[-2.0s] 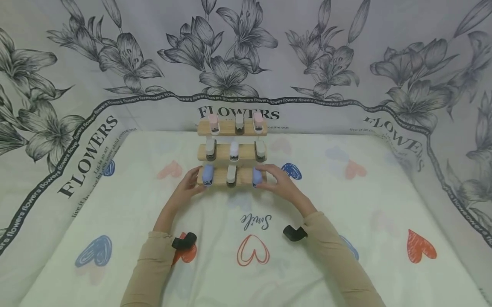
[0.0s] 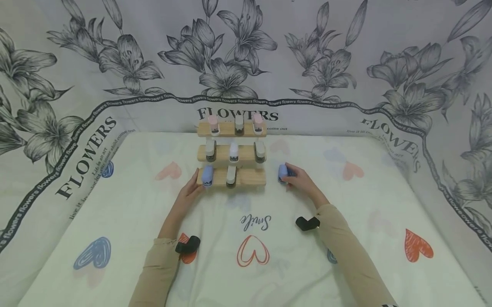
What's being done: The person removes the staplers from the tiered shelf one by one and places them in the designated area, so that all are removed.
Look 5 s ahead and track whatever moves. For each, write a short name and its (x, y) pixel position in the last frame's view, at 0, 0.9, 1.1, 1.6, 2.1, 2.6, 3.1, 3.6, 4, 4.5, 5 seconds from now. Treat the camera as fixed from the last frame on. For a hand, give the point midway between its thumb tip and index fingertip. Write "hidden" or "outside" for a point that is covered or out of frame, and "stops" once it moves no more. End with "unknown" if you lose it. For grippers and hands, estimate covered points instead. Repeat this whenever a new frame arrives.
gray mini stapler: (231, 176) (231, 176) (231, 176) (231, 176) (231, 175) (235, 176) (238, 180) (259, 183) (273, 183) (291, 174) (302, 171)
right hand: (279, 170) (267, 174) (252, 178) (233, 172) (226, 171) (228, 174) (232, 178) (252, 180) (269, 181) (287, 172) (298, 169)

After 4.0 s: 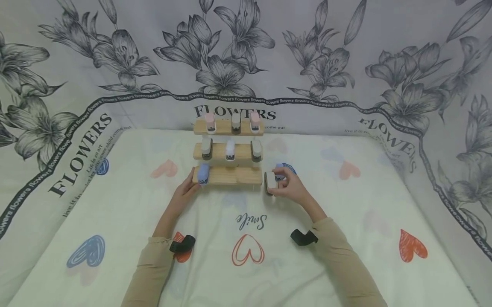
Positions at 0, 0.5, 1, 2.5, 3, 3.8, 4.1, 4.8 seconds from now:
gray mini stapler: (270, 182) (288, 174) (299, 171) (299, 174) stops
right hand: (265, 181) (284, 172) (295, 168) (296, 170) (297, 169) (250, 182) (223, 184) (197, 170)

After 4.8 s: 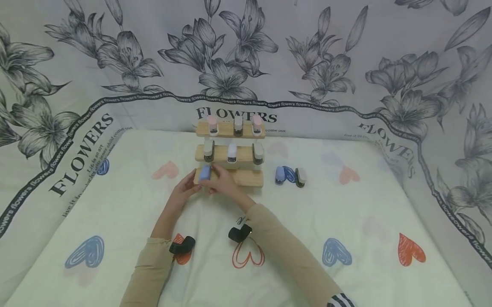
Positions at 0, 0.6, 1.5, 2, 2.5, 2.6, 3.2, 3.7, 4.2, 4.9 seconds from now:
blue mini stapler: (205, 174) (206, 175) (231, 185) (271, 178) (303, 173) (309, 172) (322, 172) (320, 177) stops
right hand: (199, 171) (200, 175) (225, 184) (265, 178) (299, 171) (305, 169) (320, 169) (317, 175) (316, 175) (297, 157)

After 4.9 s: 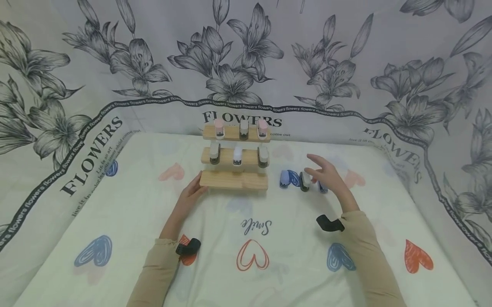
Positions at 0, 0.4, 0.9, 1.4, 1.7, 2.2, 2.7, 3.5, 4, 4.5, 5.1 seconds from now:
gray mini stapler: (263, 156) (263, 156) (263, 156) (262, 155) (263, 155) (265, 158) (276, 170) (286, 195) (285, 200) stops
right hand: (302, 161) (278, 154) (263, 150) (260, 150) (257, 151) (259, 155) (271, 167) (281, 192) (280, 197) (280, 198) (284, 193)

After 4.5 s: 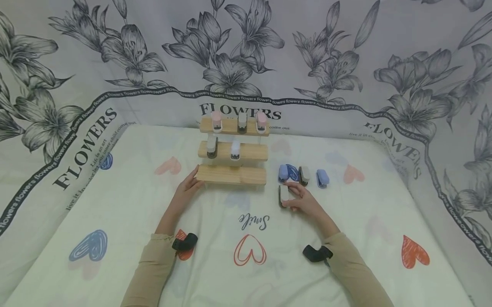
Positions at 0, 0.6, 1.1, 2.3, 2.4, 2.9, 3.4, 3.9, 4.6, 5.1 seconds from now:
pale lavender mini stapler: (235, 149) (235, 149) (235, 149) (238, 149) (240, 150) (262, 164) (289, 176) (298, 194) (306, 199) (307, 199)
right hand: (279, 194) (282, 189) (263, 163) (231, 147) (234, 149) (255, 159) (282, 174) (293, 191) (300, 197) (301, 197)

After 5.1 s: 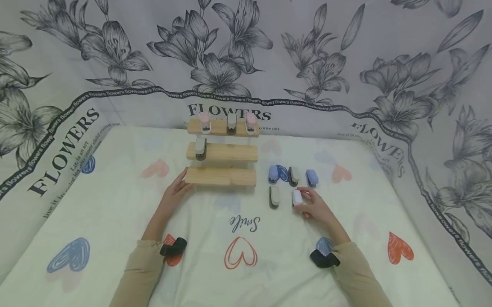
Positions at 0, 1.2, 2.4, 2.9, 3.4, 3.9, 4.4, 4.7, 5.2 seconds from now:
gray mini stapler: (201, 148) (201, 148) (201, 147) (211, 159) (233, 168) (275, 177) (310, 195) (318, 199) (317, 201)
right hand: (291, 198) (226, 158) (194, 144) (202, 156) (225, 164) (271, 175) (307, 192) (315, 197) (315, 199)

